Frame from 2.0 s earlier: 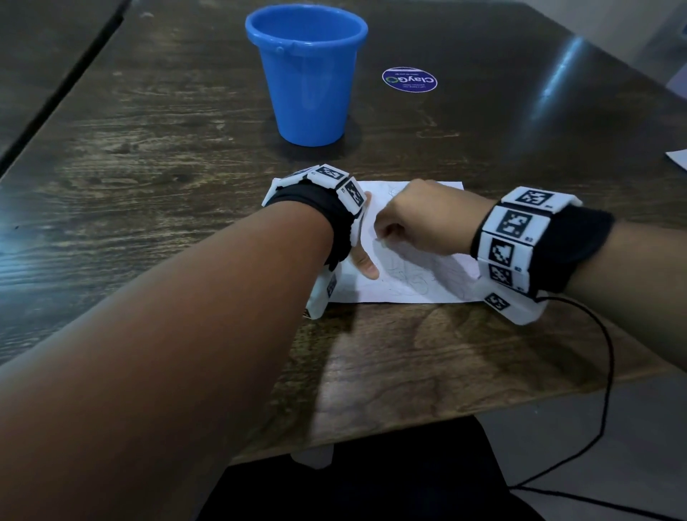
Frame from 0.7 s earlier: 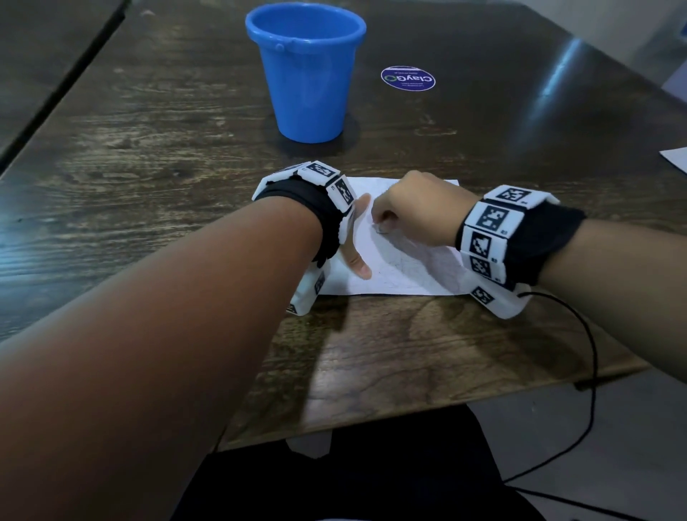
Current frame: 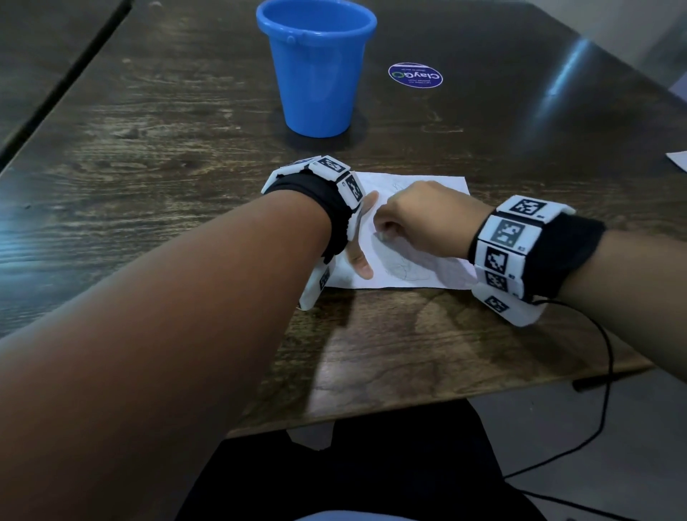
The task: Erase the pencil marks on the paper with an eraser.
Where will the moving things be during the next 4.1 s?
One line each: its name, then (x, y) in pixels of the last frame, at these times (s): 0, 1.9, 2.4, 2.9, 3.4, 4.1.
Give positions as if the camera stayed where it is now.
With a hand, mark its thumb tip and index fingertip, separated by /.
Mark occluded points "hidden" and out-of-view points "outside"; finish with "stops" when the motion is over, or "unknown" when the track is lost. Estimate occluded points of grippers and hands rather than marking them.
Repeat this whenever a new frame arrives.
small white eraser: (380, 235) (376, 240) (377, 258) (379, 277) hidden hidden
right hand: (388, 230)/(390, 239) (379, 237)/(387, 244) (382, 254)/(394, 256) (397, 277)/(372, 272) (377, 260)/(384, 262) (382, 256)/(379, 264)

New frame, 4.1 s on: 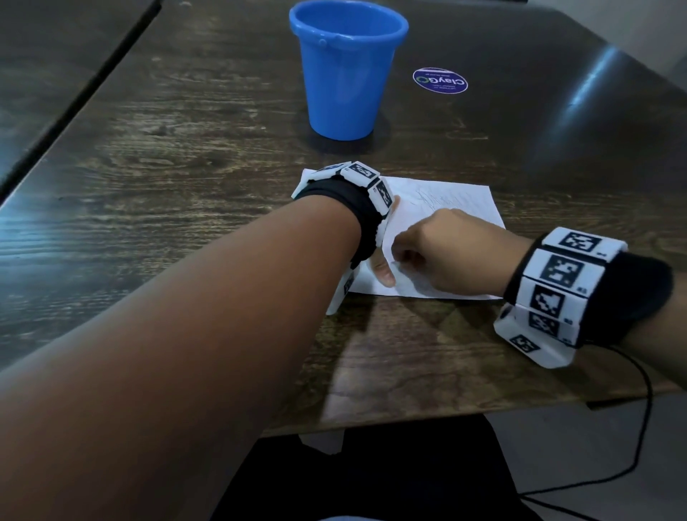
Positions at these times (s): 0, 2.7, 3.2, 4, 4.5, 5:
small white eraser: hidden (407, 218) (417, 220) (424, 198) (417, 191) (416, 193)
left hand: (376, 270)/(379, 214) (398, 289)/(388, 204) (389, 274)/(381, 207) (395, 259)/(386, 188) (407, 248)/(384, 197) (395, 290)/(400, 190)
right hand: (405, 263)/(402, 271) (411, 215)/(410, 216) (421, 217)/(419, 217) (429, 197)/(427, 196) (424, 188)/(420, 190) (422, 192)/(419, 192)

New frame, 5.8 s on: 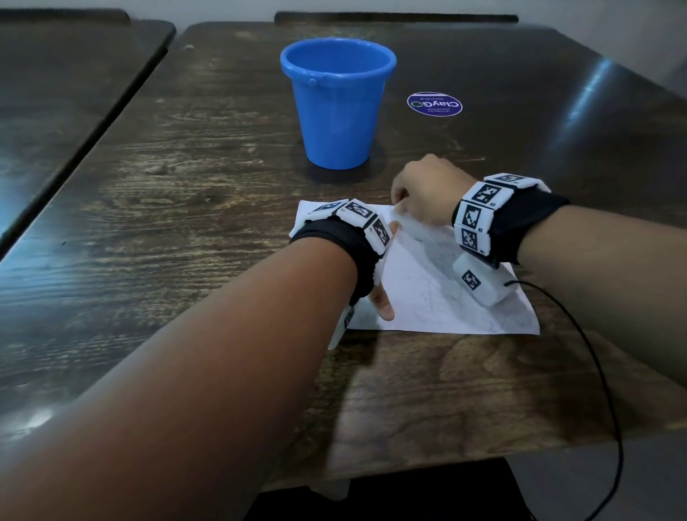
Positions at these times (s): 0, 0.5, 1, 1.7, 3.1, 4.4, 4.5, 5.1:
small white eraser: (407, 223) (404, 236) (401, 249) (413, 258) (412, 250) (417, 273) (416, 294) (417, 280)
left hand: (391, 300)/(377, 221) (388, 309)/(407, 223) unknown
right hand: (407, 205)/(400, 209) (396, 205)/(390, 209) (404, 250)/(403, 250) (418, 256)/(419, 257) (416, 250)/(415, 252) (420, 271)/(421, 272) (418, 291)/(419, 292) (418, 280)/(419, 278)

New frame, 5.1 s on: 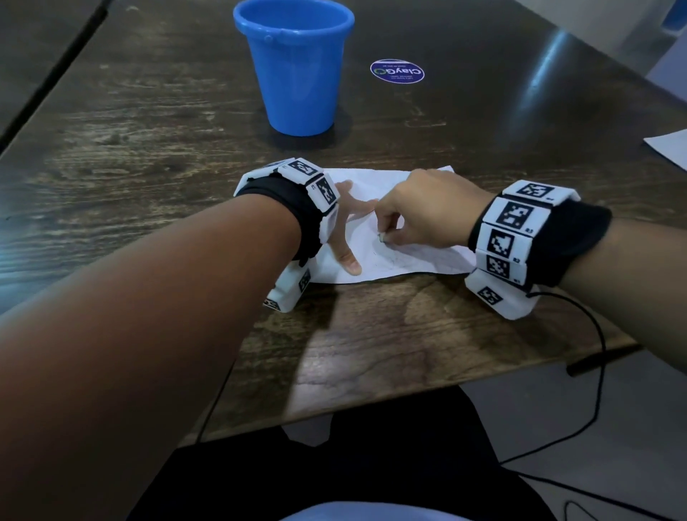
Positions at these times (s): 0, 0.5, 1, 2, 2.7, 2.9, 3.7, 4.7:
small white eraser: (382, 236) (387, 236) (371, 244) (391, 274) (385, 273) (381, 261) (372, 250) (378, 202)
left hand: (354, 272)/(377, 198) (362, 282)/(379, 202) (363, 288)/(368, 206) (361, 283)/(380, 195) (358, 266)/(389, 185) (354, 265)/(391, 192) unknown
right hand: (383, 237)/(384, 234) (389, 240)/(389, 239) (373, 242)/(368, 243) (391, 271)/(389, 271) (385, 269)/(383, 268) (381, 260)/(382, 256) (377, 249)/(372, 249) (381, 200)/(383, 199)

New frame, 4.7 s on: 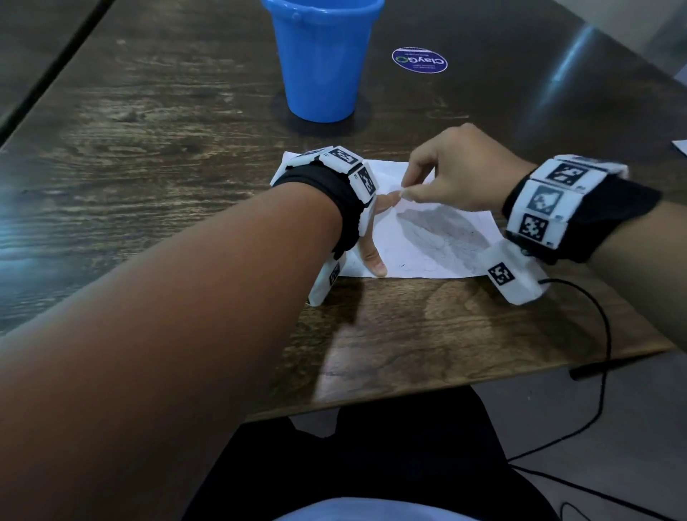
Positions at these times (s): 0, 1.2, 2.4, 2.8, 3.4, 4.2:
left hand: (391, 278)/(391, 195) (373, 308)/(363, 287) (353, 244)/(370, 182) (376, 231)/(394, 180) (332, 254)/(329, 255) (283, 257)/(281, 240)
right hand: (405, 190)/(407, 190) (452, 225)/(464, 235) (424, 231)/(442, 221) (411, 234)/(418, 214) (445, 223)/(453, 224) (439, 226)/(450, 230)

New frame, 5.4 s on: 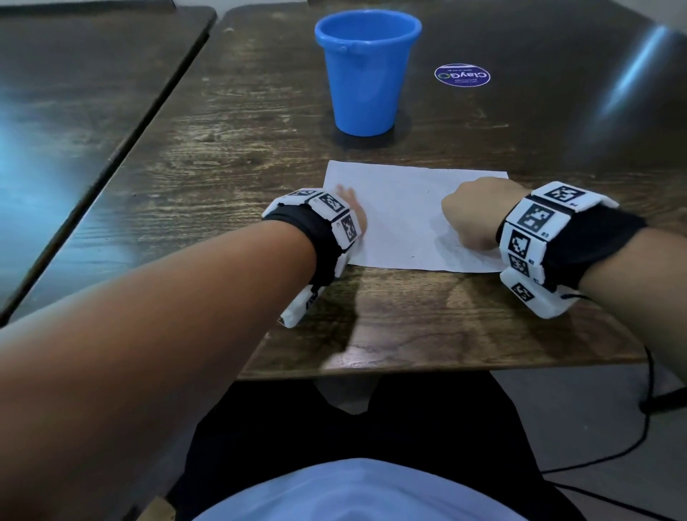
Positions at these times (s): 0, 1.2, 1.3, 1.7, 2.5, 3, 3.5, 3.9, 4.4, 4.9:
left hand: (334, 233)/(339, 216) (396, 219)/(416, 183) (400, 224)/(420, 186) (388, 216)/(396, 185) (393, 209)/(400, 179) (347, 223)/(354, 202) (363, 219)/(368, 199) (321, 222)/(328, 206) (315, 218)/(311, 213) (389, 277)/(399, 256)
right hand: (463, 223)/(468, 223) (449, 234)/(470, 223) (451, 234)/(469, 224) (458, 231)/(472, 229) (452, 231)/(467, 224) (460, 227)/(473, 228) (468, 223)/(471, 224) (468, 223)/(472, 226) (468, 227)/(473, 228) (468, 230)/(471, 226)

